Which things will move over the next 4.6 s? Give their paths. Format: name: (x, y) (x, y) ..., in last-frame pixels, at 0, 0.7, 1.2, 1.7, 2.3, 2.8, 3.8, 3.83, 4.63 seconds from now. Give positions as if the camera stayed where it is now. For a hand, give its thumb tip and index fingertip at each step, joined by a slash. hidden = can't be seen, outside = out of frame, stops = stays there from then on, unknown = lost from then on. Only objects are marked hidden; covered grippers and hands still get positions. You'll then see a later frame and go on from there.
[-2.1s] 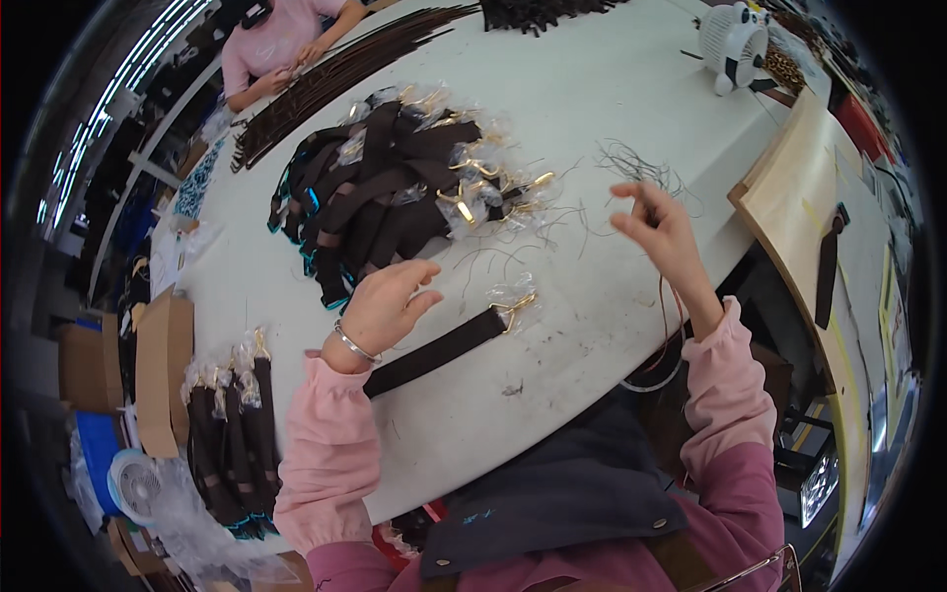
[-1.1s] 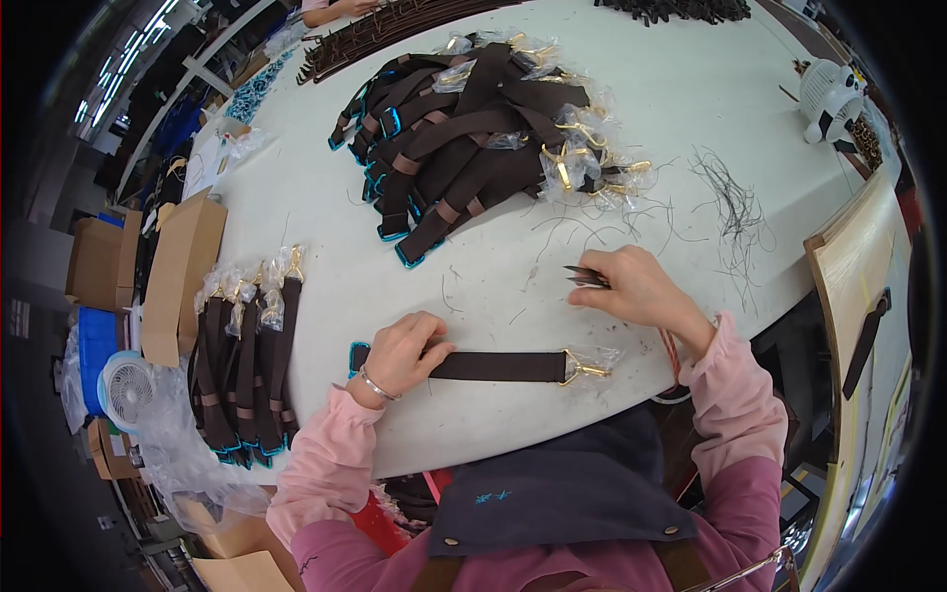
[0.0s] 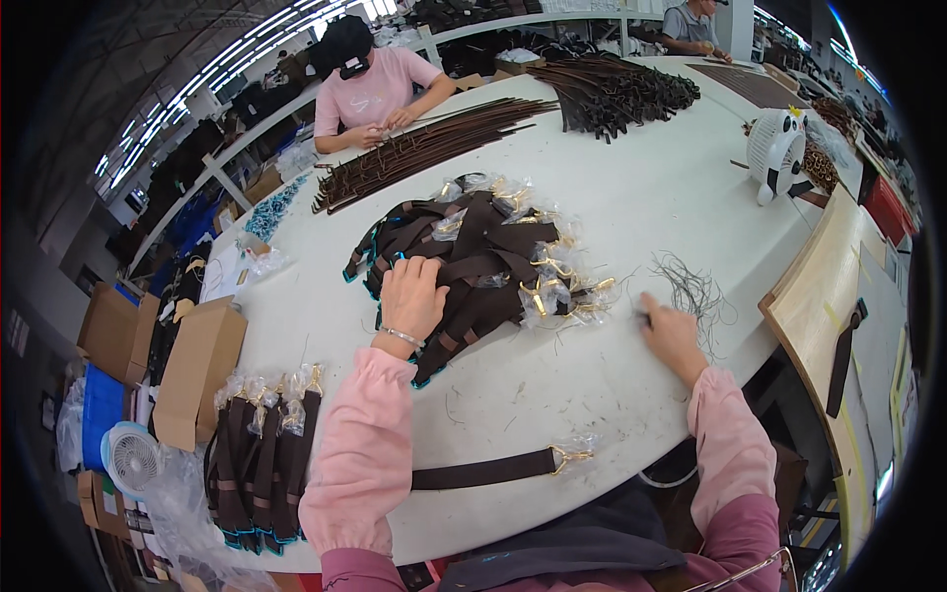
brown strap with gold clasp and blue buckle: (451, 272) (441, 353) (475, 404) (467, 417) (459, 426) stops
thread snips with orange cord: (650, 315) (535, 296) (548, 369) (560, 365) (566, 386) (560, 402) (548, 389) stops
left hand: (436, 291)/(433, 274) (437, 354)/(423, 348) (476, 402)/(452, 409) (499, 420)/(484, 406) (532, 393)/(527, 391) (523, 392)/(522, 393) stops
right hand: (635, 327)/(634, 306) (535, 308)/(524, 265) (536, 394)/(528, 389) (555, 376)/(563, 364) (560, 401)/(570, 385) (564, 413)/(565, 397) (553, 397)/(556, 386) stops

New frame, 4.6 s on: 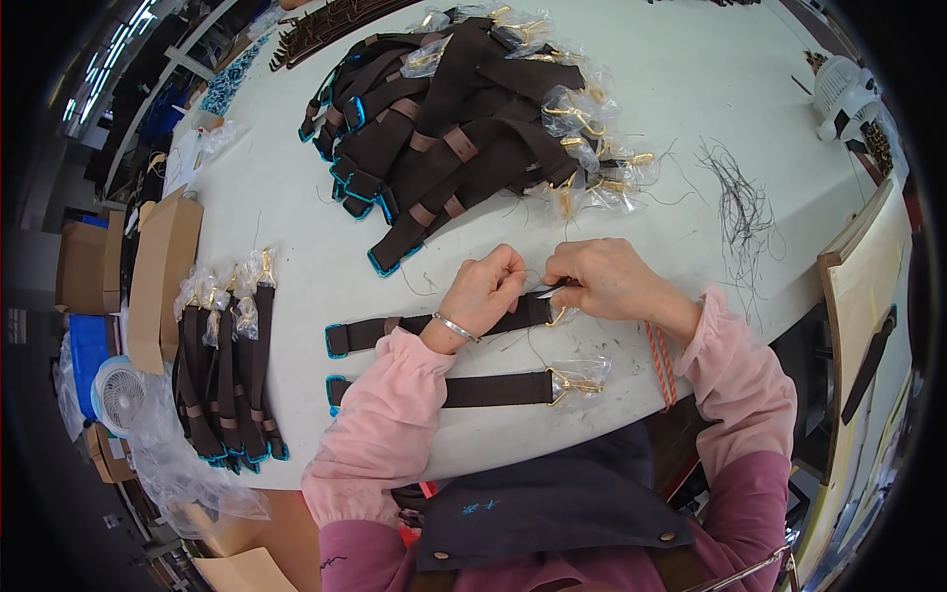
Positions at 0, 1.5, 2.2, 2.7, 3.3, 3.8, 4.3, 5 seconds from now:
brown strap with gold clasp and blue buckle: (438, 324) (468, 306) (471, 306) (474, 305) (473, 303) (473, 304) (466, 304) (456, 306)
thread snips with orange cord: (558, 289) (596, 302) (588, 306) (587, 305) (585, 310) (575, 306) (607, 287) (595, 278)
left hand: (521, 276)/(516, 279) (544, 293)/(555, 272) (561, 291)/(563, 285) (561, 289)/(567, 274) (549, 291)/(555, 278) (553, 296)/(553, 288) (494, 312)/(504, 291) (503, 294)/(510, 270)
right hand: (559, 299)/(564, 286) (598, 318)/(606, 293) (591, 321)/(602, 305) (590, 321)/(600, 307) (589, 325)/(599, 309) (584, 320)/(591, 311) (600, 306)/(611, 283) (597, 290)/(600, 278)

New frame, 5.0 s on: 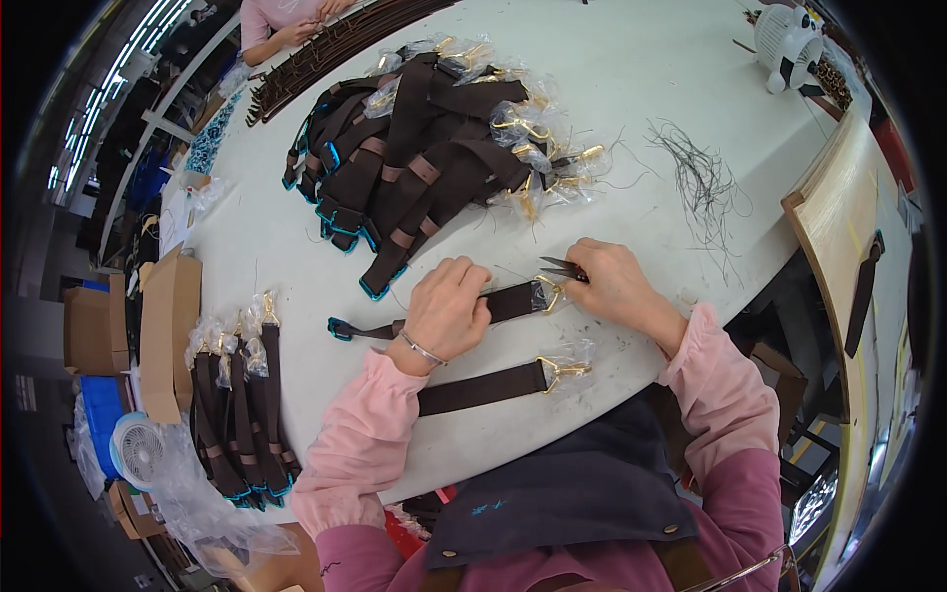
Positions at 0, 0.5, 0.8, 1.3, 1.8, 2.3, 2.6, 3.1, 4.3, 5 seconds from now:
thread snips with orange cord: (568, 269) (575, 292) (571, 299) (600, 291) (561, 256) (560, 278) (550, 275) (548, 277) (538, 280) (575, 288)
left hand: (485, 299)/(487, 276) (520, 308)/(517, 271) (518, 306)/(518, 268) (520, 298)/(523, 268) (518, 287)/(522, 279) (516, 289)/(516, 282) (517, 286)/(518, 282) (517, 291)/(518, 281) (511, 286)/(512, 278) (512, 270)/(508, 265)
right hand: (572, 280)/(574, 269) (592, 289)/(580, 274) (584, 296)/(581, 286) (611, 296)/(602, 285) (559, 277)/(565, 257) (567, 289)/(564, 272) (560, 283)/(560, 272) (559, 284)/(562, 273) (548, 289)/(553, 276) (578, 305)/(578, 280)

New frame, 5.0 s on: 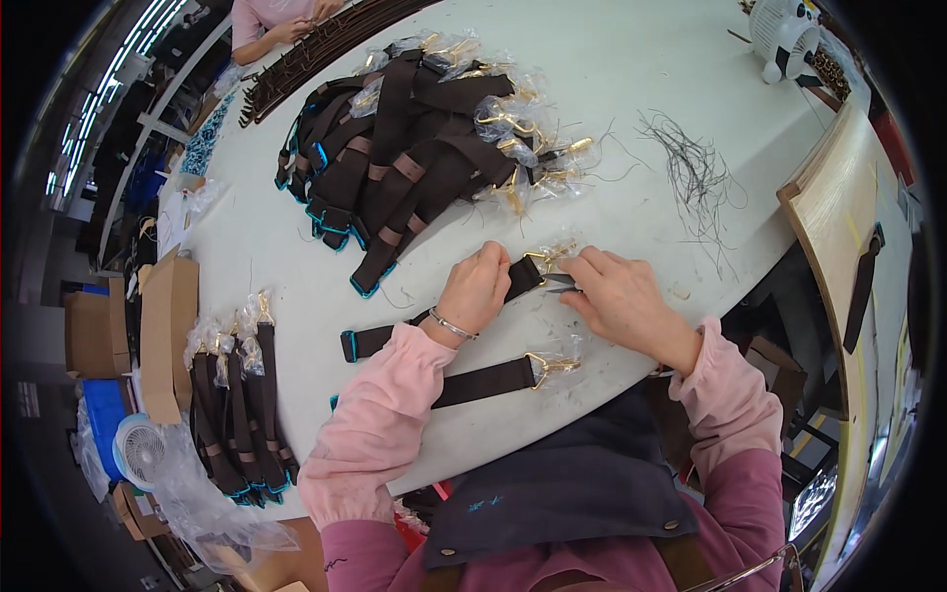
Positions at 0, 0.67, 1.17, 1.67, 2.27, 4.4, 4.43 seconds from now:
brown strap with gold clasp and blue buckle: (447, 315) (448, 315) (450, 312) (447, 312) (444, 313) (430, 359) (431, 356)
thread snips with orange cord: (565, 283) (548, 287) (550, 289) (546, 289) (540, 292) hidden hidden
left hand: (503, 266)/(499, 260) (512, 269)/(509, 262) (521, 254)/(516, 250) (510, 288)/(511, 276) (518, 267)/(509, 253) (409, 399)/(364, 347) (407, 398)/(366, 350)
right hand: (569, 300)/(569, 275) (573, 298)/(567, 289) (557, 298)/(565, 289) (551, 301)/(562, 290) (554, 301)/(561, 290) (644, 173)/(634, 145) (647, 161)/(640, 136)

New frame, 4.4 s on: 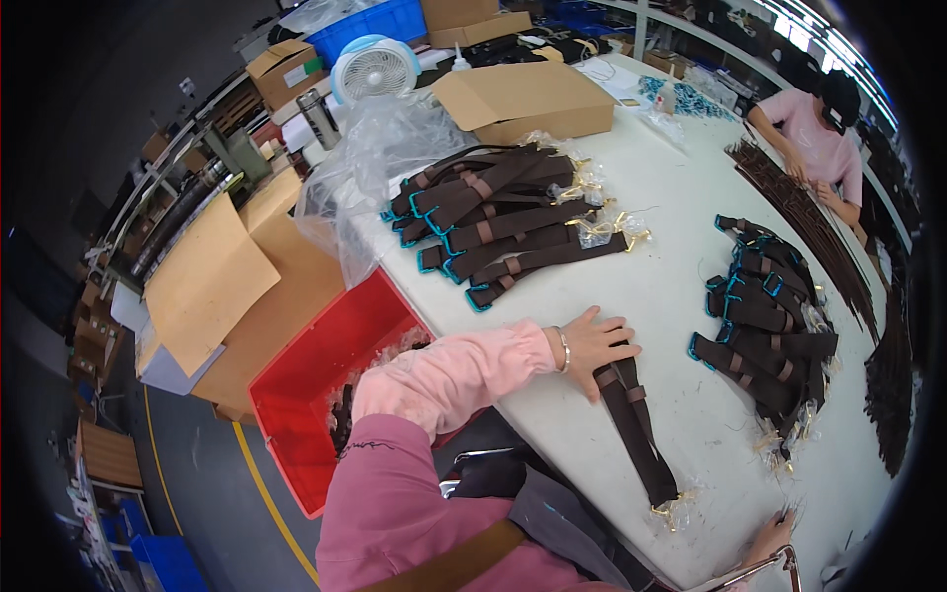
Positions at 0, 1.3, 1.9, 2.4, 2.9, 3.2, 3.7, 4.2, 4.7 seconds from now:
brown strap with gold clasp and blue buckle: hidden hidden (787, 338) (796, 324) (854, 259) (763, 386) (672, 406) (659, 418) (657, 418)
thread snips with orange cord: hidden (732, 489) (712, 482) (695, 525) (776, 513) (762, 482) (705, 492) stops
left hand: (589, 399)/(628, 354) (483, 196)/(474, 142) (691, 242)/(704, 217) (788, 336)/(789, 314) (849, 265)/(860, 258) (764, 402)/(779, 412) (666, 417)/(683, 412) (660, 428)/(676, 426) (670, 472)/(688, 451)
right hand: (768, 508)/(783, 496) (726, 490)/(738, 477) (710, 488)/(727, 474) (701, 529)/(714, 526) (773, 505)/(788, 502) (783, 472)/(781, 438) (693, 497)/(703, 492) (699, 492)/(699, 493) (702, 493)/(704, 494)

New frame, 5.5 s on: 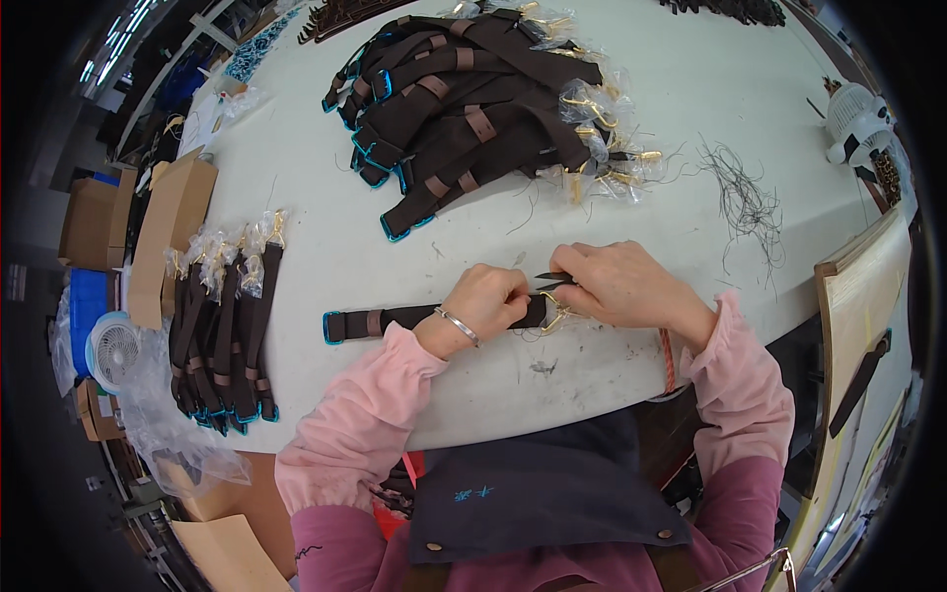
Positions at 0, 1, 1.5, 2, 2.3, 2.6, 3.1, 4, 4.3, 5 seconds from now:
brown strap with gold clasp and blue buckle: (441, 318) (438, 317) (436, 316) (437, 319) (462, 314) (473, 309) (470, 310) (473, 317) (472, 316) (457, 315)
thread snips with orange cord: (559, 280) (544, 290) (544, 295) (559, 310) (580, 320) (594, 305) (574, 312) (567, 310) (584, 303) (596, 275)
left hand: (523, 299)/(520, 294) (518, 288)/(513, 297) (519, 287)/(513, 295) (515, 286)/(510, 294) (568, 239)/(572, 236) (544, 298)/(553, 284) (546, 293)/(551, 287) (559, 281)/(560, 264) (549, 264)/(548, 256) (536, 304)/(544, 285)
right hand: (567, 300)/(573, 277) (557, 300)/(562, 287) (550, 308)/(553, 292) (571, 323)/(580, 311) (586, 344)/(592, 330) (597, 322)/(604, 299) (576, 327)/(593, 319) (583, 328)/(588, 320) (599, 304)/(597, 292) (591, 283)/(600, 275)

